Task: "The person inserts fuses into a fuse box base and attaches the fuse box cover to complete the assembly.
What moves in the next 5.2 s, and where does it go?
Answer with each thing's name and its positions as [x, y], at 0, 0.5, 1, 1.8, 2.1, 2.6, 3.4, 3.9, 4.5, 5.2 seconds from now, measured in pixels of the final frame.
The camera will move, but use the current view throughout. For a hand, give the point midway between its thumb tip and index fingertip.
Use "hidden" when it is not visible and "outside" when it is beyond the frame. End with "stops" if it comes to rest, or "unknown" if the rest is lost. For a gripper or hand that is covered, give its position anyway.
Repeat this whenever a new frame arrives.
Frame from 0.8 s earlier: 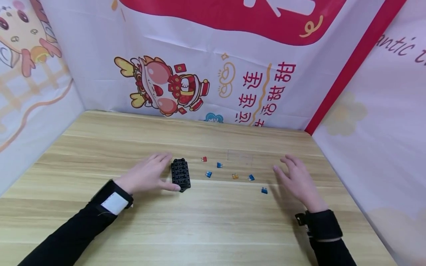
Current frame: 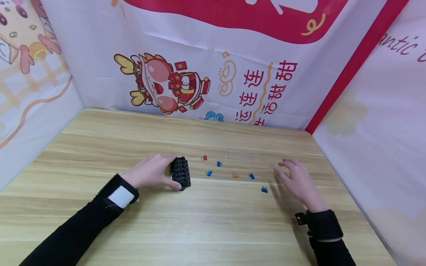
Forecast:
blue blade fuse: [264, 190] [264, 190] [264, 189] [264, 189] [263, 190] [263, 189] [262, 185] [263, 179] [263, 176] [259, 175]
left hand: [176, 170] [176, 173] [178, 175] [177, 177] stops
right hand: [273, 166] [266, 178] [262, 189] [259, 191] [260, 192] [259, 190] [259, 187] [260, 181] [261, 178] [256, 177]

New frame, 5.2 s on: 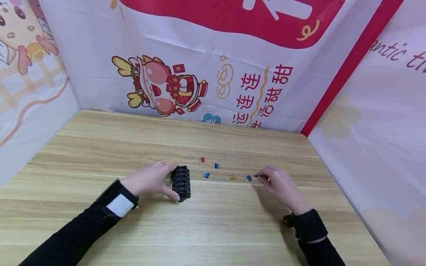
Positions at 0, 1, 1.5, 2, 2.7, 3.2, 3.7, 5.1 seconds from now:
blue blade fuse: [256, 176] [245, 174] [229, 168] [210, 165] [195, 165] [188, 164] [184, 166] [181, 166]
right hand: [254, 178] [242, 176] [227, 170] [208, 166] [193, 165] [187, 164] [181, 165] [179, 165]

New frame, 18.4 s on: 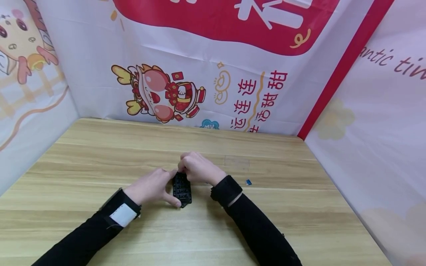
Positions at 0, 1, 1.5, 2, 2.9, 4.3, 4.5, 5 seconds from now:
right hand: [180, 172] [181, 169] [188, 166] [200, 164] [205, 179] [204, 182] stops

